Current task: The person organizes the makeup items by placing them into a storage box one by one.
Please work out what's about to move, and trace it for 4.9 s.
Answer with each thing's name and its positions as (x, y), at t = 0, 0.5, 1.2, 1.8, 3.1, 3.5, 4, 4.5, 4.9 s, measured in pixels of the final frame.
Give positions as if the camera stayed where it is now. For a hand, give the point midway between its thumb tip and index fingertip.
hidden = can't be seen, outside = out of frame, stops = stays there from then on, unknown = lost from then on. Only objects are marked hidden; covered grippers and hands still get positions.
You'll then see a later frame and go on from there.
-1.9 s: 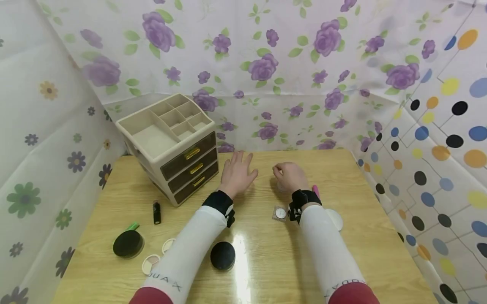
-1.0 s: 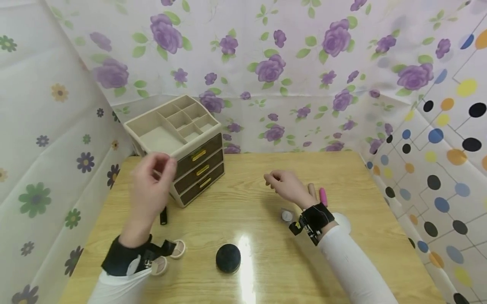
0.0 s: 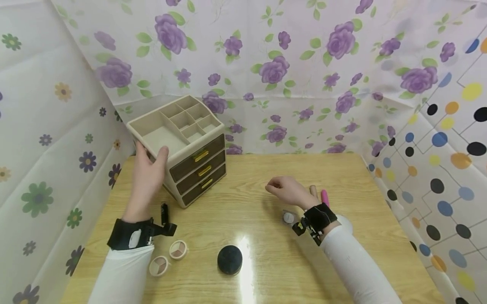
beige makeup storage box: (181, 150) (189, 151) (206, 150) (234, 149) (249, 147) stops
translucent drawer with gold handle: (199, 157) (201, 161) (212, 162) (236, 163) (249, 161) stops
left hand: (154, 139) (154, 141) (170, 136) (200, 132) (216, 134) (217, 138) stops
right hand: (263, 187) (268, 192) (274, 193) (275, 191) (255, 184) (248, 166) (245, 162) stops

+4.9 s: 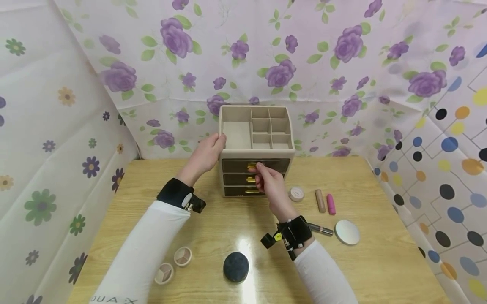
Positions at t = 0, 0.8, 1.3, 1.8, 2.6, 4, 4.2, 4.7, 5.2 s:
translucent drawer with gold handle: (256, 166) (257, 173) (258, 179) stops
right hand: (251, 167) (253, 180) (253, 190) (253, 195) (253, 196) (333, 213) (338, 218) (335, 227) (333, 227)

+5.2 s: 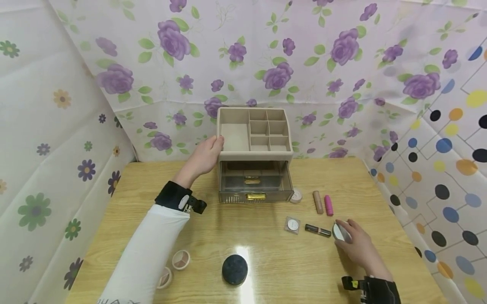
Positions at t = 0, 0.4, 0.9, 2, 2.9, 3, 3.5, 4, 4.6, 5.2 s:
round white compact: (343, 232) (343, 232) (345, 234) (328, 205) (262, 179) (257, 177) (243, 179) (235, 180) (233, 184) (233, 186)
right hand: (331, 228) (332, 228) (335, 228) (318, 198) (255, 178) (249, 177) (234, 178) (226, 180) stops

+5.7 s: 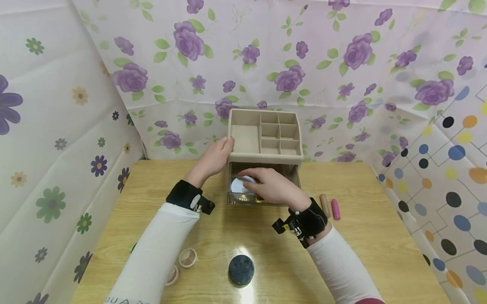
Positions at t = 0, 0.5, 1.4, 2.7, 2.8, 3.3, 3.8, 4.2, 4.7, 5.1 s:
round black powder jar: (241, 270) (241, 270) (241, 270) (241, 270) (241, 270) (241, 272) (242, 272) (249, 270) (261, 253) (274, 240)
right hand: (238, 178) (239, 175) (265, 190) (235, 269) (233, 270) (231, 270) (232, 270) (239, 267) (250, 249) (263, 238)

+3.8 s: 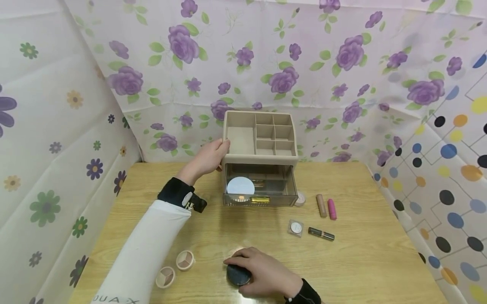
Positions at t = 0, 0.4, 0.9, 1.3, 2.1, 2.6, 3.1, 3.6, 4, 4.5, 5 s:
round black powder jar: (239, 273) (246, 270) (257, 253) (269, 240) (287, 187) (277, 178) (273, 183) (273, 189) stops
right hand: (229, 271) (236, 268) (247, 250) (259, 239) (275, 185) (263, 177) (259, 180) (260, 185) stops

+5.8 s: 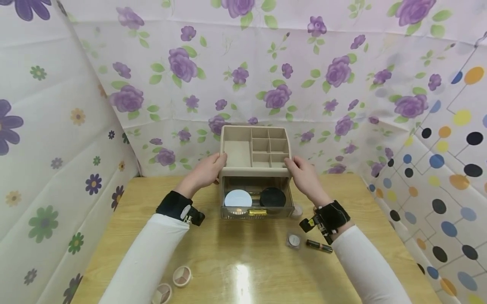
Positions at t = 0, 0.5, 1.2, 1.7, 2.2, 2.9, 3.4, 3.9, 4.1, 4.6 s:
left hand: (225, 159) (223, 161) (200, 177) (162, 223) (146, 261) (146, 270) unknown

